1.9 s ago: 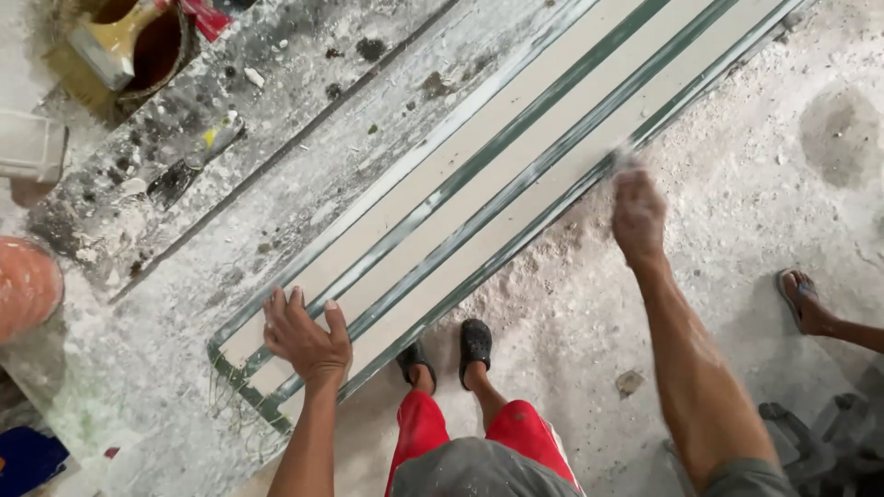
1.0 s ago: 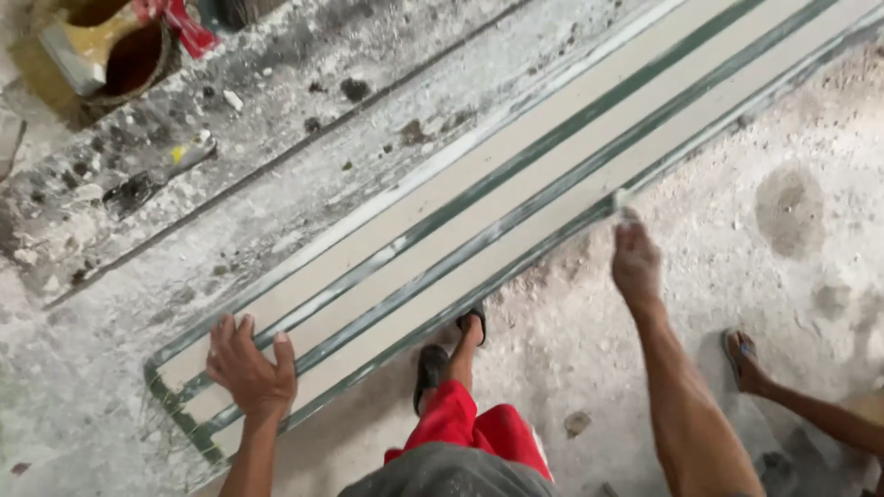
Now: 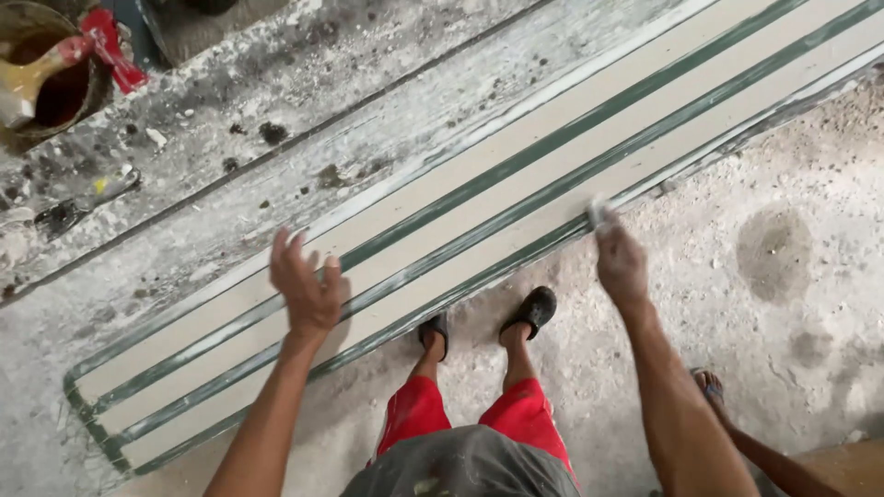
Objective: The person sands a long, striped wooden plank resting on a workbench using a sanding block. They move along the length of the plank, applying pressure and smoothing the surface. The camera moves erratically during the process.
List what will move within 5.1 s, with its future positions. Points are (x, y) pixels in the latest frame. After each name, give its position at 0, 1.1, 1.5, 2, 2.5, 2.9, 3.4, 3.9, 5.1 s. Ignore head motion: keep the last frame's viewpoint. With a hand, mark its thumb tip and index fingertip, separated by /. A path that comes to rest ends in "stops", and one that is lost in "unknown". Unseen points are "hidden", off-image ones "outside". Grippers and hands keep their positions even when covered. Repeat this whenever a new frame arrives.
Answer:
small metal scraper with red handle: (599, 214) (706, 148) (785, 165) (833, 194) (799, 189) (525, 246) (556, 228) (677, 147) (681, 154)
left hand: (336, 253)/(308, 230) (470, 164)/(443, 143) (473, 165)/(444, 143) (473, 170)/(446, 150) (468, 178)/(440, 158) (464, 180)/(439, 158) (467, 176)/(444, 154) (476, 163)/(451, 147) (620, 121)/(580, 95)
right hand: (583, 233)/(583, 216) (676, 169)/(668, 182) (757, 166)/(754, 160) (788, 206)/(779, 206) (801, 199)/(743, 220) (544, 259)/(535, 237) (588, 237)/(580, 221) (703, 148)/(688, 130) (703, 158)/(698, 139)

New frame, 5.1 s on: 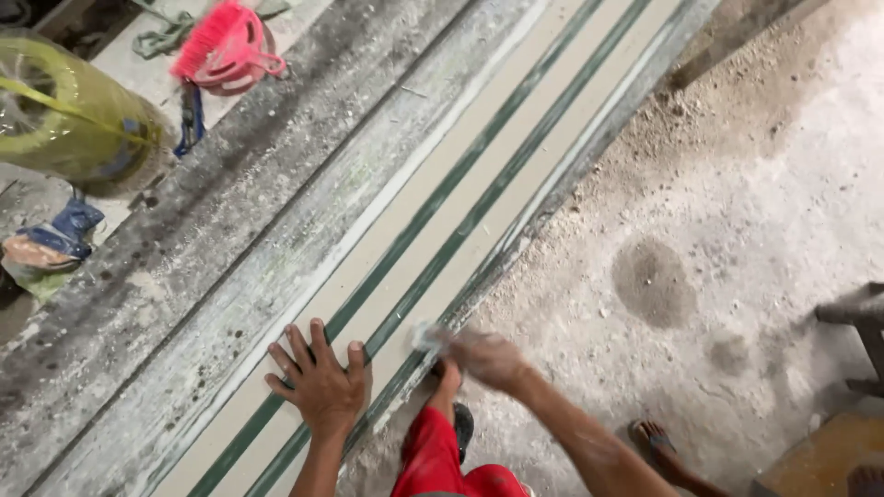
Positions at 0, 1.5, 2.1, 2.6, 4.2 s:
small metal scraper with red handle: (431, 338) (533, 241) (686, 31) (739, 86) (611, 81)
left hand: (355, 337)/(314, 316) (461, 250)/(426, 244) (478, 223)/(431, 231) (494, 206)/(444, 220) (489, 212)/(442, 222)
right hand: (454, 333)/(444, 313) (556, 243)/(539, 227) (689, 42)/(674, 34) (735, 95)/(728, 77) (625, 101)/(612, 86)

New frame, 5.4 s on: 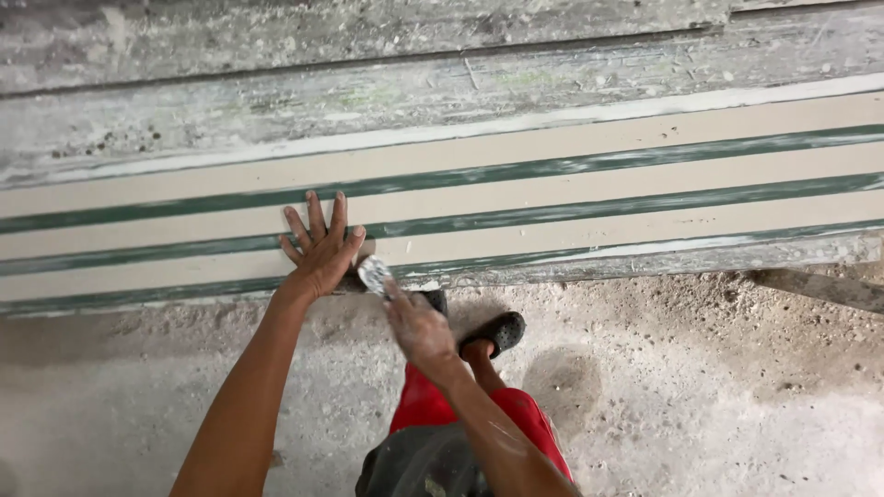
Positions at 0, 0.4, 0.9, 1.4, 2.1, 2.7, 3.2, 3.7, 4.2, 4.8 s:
small metal scraper with red handle: (377, 277) (436, 270) (499, 263) (659, 279) (607, 275) (733, 262) (707, 271) (737, 269) (782, 279) (838, 309)
left hand: (361, 221)/(335, 188) (359, 220)/(333, 187) (366, 221)/(340, 185) (499, 151)/(471, 110) (567, 179)/(548, 142) (568, 171)/(552, 130) (567, 178)/(551, 137) (568, 177)/(553, 136) (579, 176)/(561, 136) (565, 177)/(554, 135)
right hand: (397, 304)/(395, 276) (466, 308)/(467, 293) (521, 298)/(520, 287) (649, 307)/(657, 290) (619, 300)/(615, 289) (710, 281)/(697, 284) (692, 303)/(685, 300) (727, 296)/(713, 290) (758, 315)/(765, 299) (846, 335)/(853, 318)

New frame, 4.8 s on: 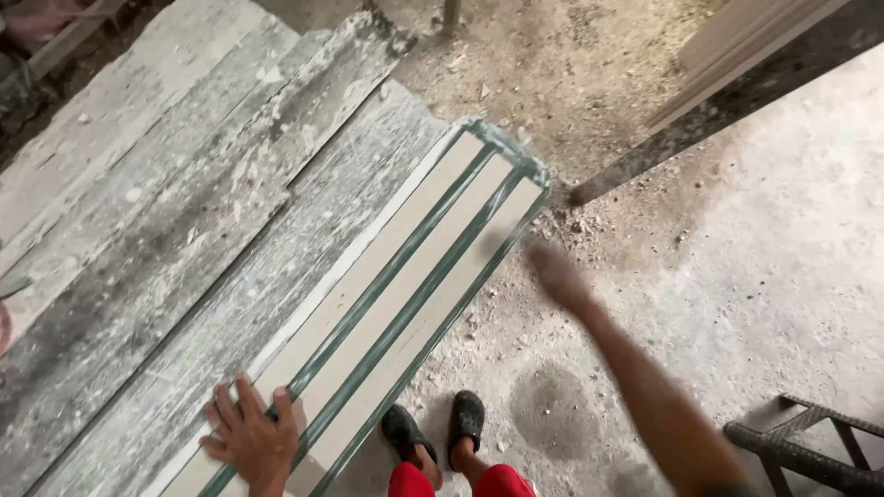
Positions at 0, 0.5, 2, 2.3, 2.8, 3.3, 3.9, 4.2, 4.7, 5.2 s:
small metal scraper with red handle: (508, 239) (564, 156) (571, 133) (558, 160) (580, 159) (561, 142) (513, 202) (523, 191) (479, 231) (451, 258)
left hand: (281, 397)/(241, 385) (298, 390)/(269, 384) (424, 292)/(394, 310) (433, 287)/(403, 302) (431, 282)/(399, 298) (435, 281)/(400, 296) (434, 279)/(404, 290) (436, 278)/(407, 291) (433, 280)/(407, 293) (430, 310)/(403, 326)
right hand: (527, 253)/(524, 228) (576, 185)/(576, 172) (585, 144)/(558, 134) (576, 160)/(552, 166) (600, 160)/(566, 170) (576, 141)/(550, 144) (536, 196)/(515, 202) (540, 191)/(520, 191) (495, 231)/(477, 230) (470, 255)/(455, 253)

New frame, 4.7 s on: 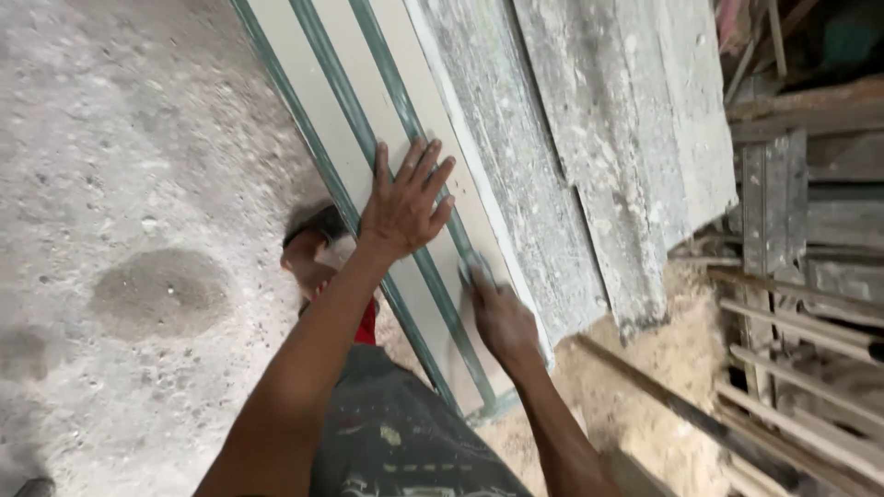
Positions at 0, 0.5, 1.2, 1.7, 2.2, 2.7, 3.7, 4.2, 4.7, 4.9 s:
small metal scraper with red handle: (475, 271) (459, 225) (369, 67) (357, 93) (354, 86) (475, 367) (524, 365) (512, 435) (508, 348) (500, 308)
left hand: (452, 195)/(453, 157) (429, 175)/(427, 132) (322, 60)/(296, 26) (326, 119)/(306, 87) (343, 153)/(324, 120) (387, 132)/(348, 93) (400, 181)/(374, 136) (413, 183)/(388, 135) (405, 156)/(373, 107) (402, 155)/(369, 105)
right hand: (471, 289)/(474, 268) (455, 248)/(460, 231) (363, 96)/(373, 86) (348, 117)/(362, 113) (346, 109)/(359, 97) (469, 382)/(477, 364) (515, 388)/(524, 369) (504, 439)/(510, 420) (503, 377)/(511, 366) (494, 327)/(502, 307)

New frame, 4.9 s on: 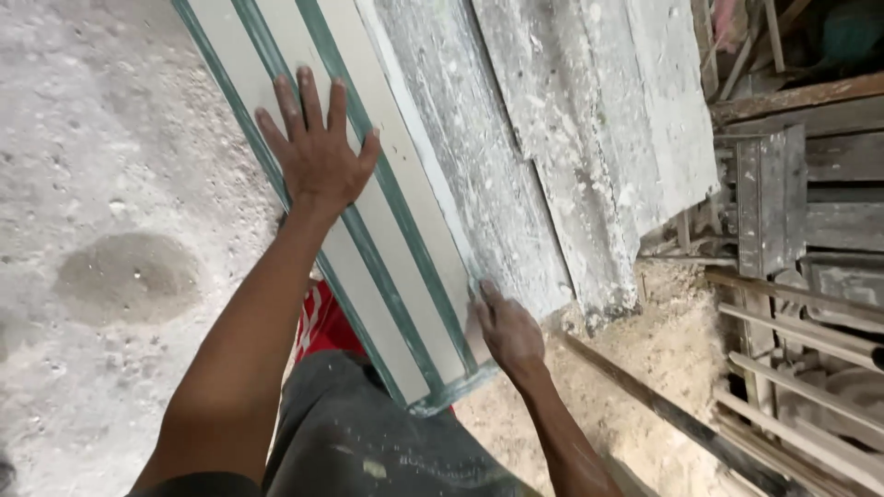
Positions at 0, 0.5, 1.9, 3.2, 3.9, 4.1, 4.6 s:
small metal scraper with red handle: (482, 287) (493, 290) (478, 257) (456, 174) (478, 223) (422, 105) (439, 143)
left hand: (371, 130)/(332, 77) (366, 113)/(324, 58) (380, 103)/(338, 40) (382, 114)/(345, 55) (383, 116)/(344, 63) (385, 128)/(347, 75) (383, 130)/(347, 76)
right hand: (477, 306)/(484, 287) (487, 311)/(493, 291) (469, 278)/(476, 254) (447, 199)/(457, 193) (464, 226)/(472, 209) (424, 133)/(433, 116) (433, 169)/(444, 161)

